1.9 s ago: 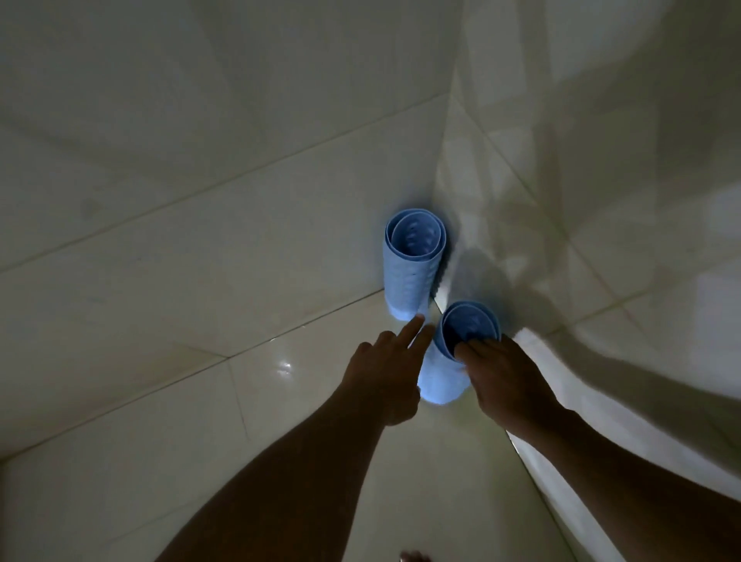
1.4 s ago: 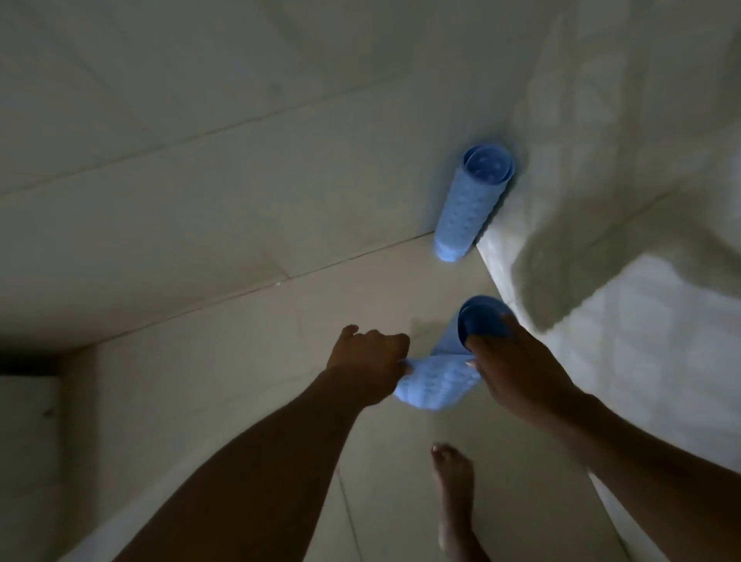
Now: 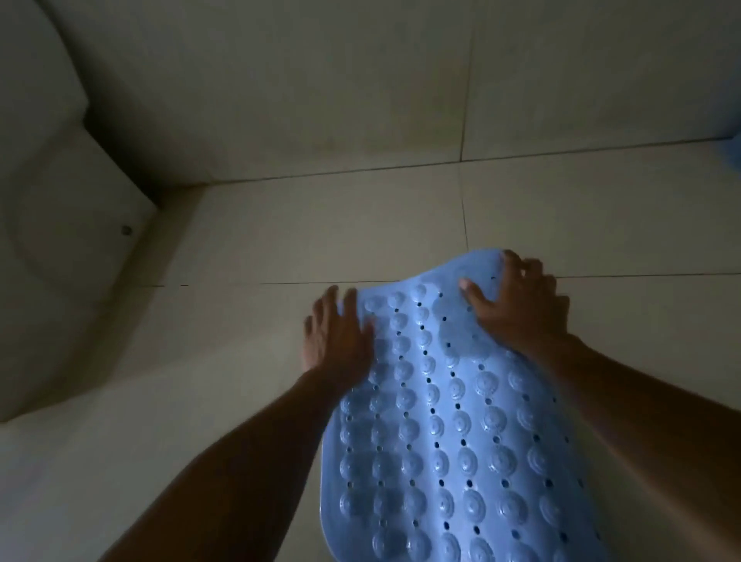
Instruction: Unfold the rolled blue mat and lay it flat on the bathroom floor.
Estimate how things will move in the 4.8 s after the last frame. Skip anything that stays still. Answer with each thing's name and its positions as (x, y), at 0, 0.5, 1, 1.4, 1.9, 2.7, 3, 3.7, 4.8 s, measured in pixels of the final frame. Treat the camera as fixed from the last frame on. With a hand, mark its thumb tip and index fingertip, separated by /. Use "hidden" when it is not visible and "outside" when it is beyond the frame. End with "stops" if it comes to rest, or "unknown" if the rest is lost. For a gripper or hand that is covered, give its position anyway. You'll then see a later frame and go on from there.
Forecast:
blue rubber bath mat: (454, 417) (429, 428) (443, 417) (453, 415) (475, 416) (485, 404) (494, 405) (498, 399) (512, 382)
left hand: (371, 321)/(353, 296) (384, 380)/(378, 336) (378, 376)/(360, 332) (380, 375)/(360, 332) (488, 420)/(454, 351) (477, 404)/(440, 334) (476, 404)/(439, 334) (480, 403)/(437, 330) (518, 330)/(479, 283)
right hand: (465, 282)/(506, 261) (471, 327)/(493, 345) (484, 324)/(557, 317) (543, 322)/(565, 341) (570, 355)/(575, 352) (663, 354)/(717, 359) (662, 353)/(714, 367) (689, 375)/outside (629, 308)/(656, 289)

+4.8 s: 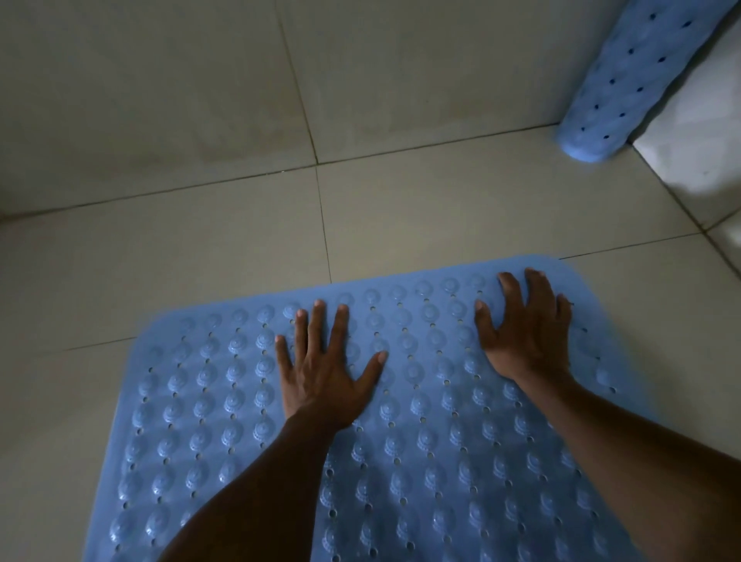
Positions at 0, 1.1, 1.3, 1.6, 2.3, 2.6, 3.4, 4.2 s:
left hand: (381, 351)/(341, 303) (299, 419)/(267, 362) (226, 412)/(191, 361) (209, 364)/(188, 326) (225, 361)/(206, 315) (222, 359)/(204, 315) (323, 495)/(293, 434) (480, 476)/(458, 426)
right hand: (485, 305)/(508, 281) (401, 370)/(423, 327) (293, 370)/(317, 323) (242, 349)/(272, 308) (255, 352)/(279, 313) (252, 351)/(276, 314) (386, 495)/(395, 439) (571, 442)/(569, 414)

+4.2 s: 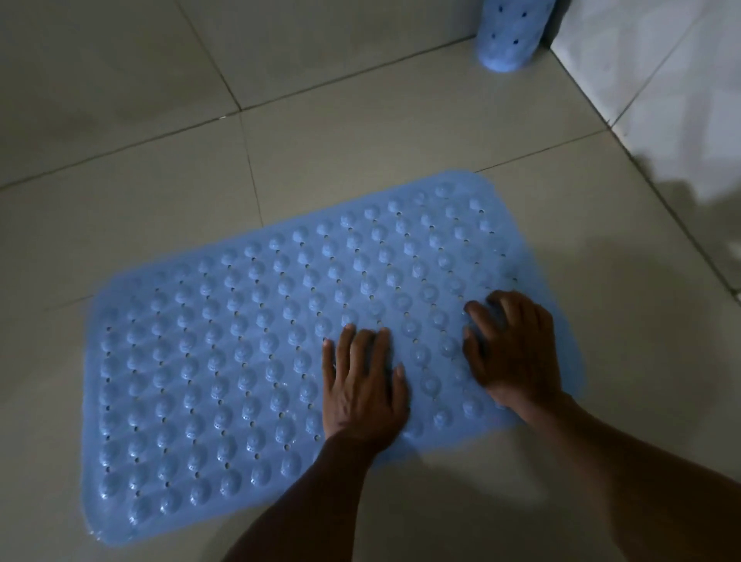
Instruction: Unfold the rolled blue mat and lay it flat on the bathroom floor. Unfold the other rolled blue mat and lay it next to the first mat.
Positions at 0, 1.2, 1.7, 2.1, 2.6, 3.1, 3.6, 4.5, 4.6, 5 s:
left hand: (397, 366)/(381, 332) (391, 384)/(378, 346) (159, 437)/(141, 395) (166, 428)/(159, 396) (171, 423)/(174, 402) (177, 427)/(172, 402) (283, 333)/(256, 273) outside outside outside
right hand: (475, 330)/(476, 309) (465, 341)/(472, 310) (218, 408)/(222, 366) (208, 406)/(211, 371) (213, 406)/(215, 387) (207, 411)/(209, 386) (402, 273)/(399, 232) outside outside outside

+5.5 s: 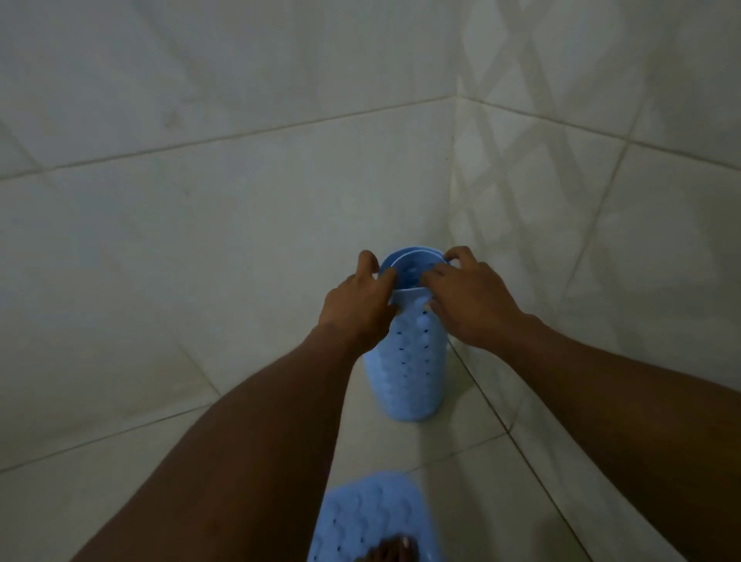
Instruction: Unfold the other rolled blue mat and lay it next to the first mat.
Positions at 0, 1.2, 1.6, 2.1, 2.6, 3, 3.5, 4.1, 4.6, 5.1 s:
blue rubber bath mat: (409, 338) (368, 515) outside outside outside outside outside outside outside outside
left hand: (399, 306)/(388, 278) (333, 550)/(300, 479) outside outside outside outside outside outside outside outside
right hand: (431, 299)/(424, 280) (365, 521)/(358, 477) outside outside outside outside outside outside outside outside

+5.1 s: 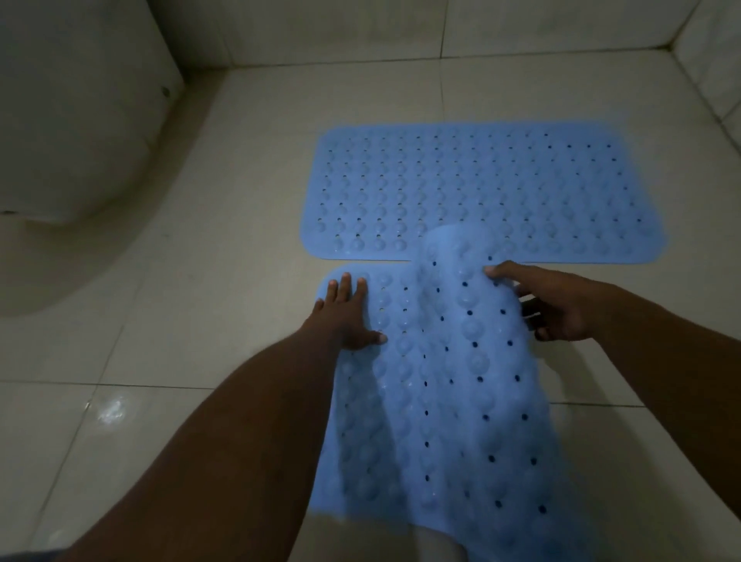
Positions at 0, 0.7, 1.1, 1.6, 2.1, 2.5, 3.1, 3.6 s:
blue rubber bath mat: (446, 388) (462, 390) (479, 390) (490, 383) (497, 386) (506, 381) (503, 383) (491, 384)
left hand: (385, 338)/(359, 276) (406, 347)/(362, 289) (406, 353)/(358, 289) (404, 346)/(354, 286) (405, 347)/(354, 287) (406, 347)/(355, 285) (429, 335)/(396, 289) (422, 338)/(388, 289)
right hand: (482, 278)/(493, 305) (520, 286)/(517, 315) (559, 251)/(578, 284) (624, 243)/(664, 265) (585, 290)/(621, 287) (634, 295)/(726, 260) (561, 335)/(602, 318) (551, 341)/(587, 318)

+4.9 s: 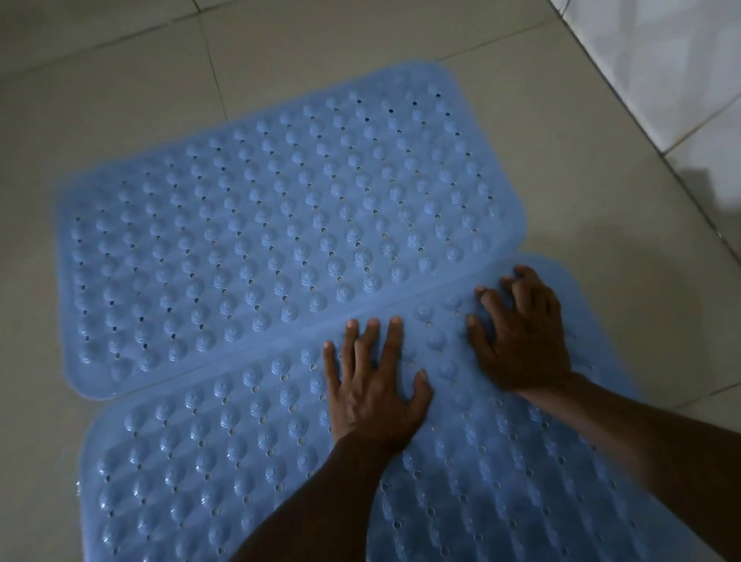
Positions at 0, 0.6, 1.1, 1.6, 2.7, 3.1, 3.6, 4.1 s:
left hand: (419, 373)/(392, 321) (402, 392)/(380, 335) (117, 470)/(80, 423) (170, 468)/(142, 425) (173, 469)/(167, 428) (166, 495)/(157, 437) (406, 545)/(388, 452) (466, 479)/(469, 425)
right hand: (477, 313)/(488, 290) (467, 338)/(488, 292) (160, 396)/(185, 337) (206, 438)/(211, 391) (200, 438)/(194, 394) (227, 467)/(232, 407) (521, 466)/(555, 419) (554, 436)/(587, 414)

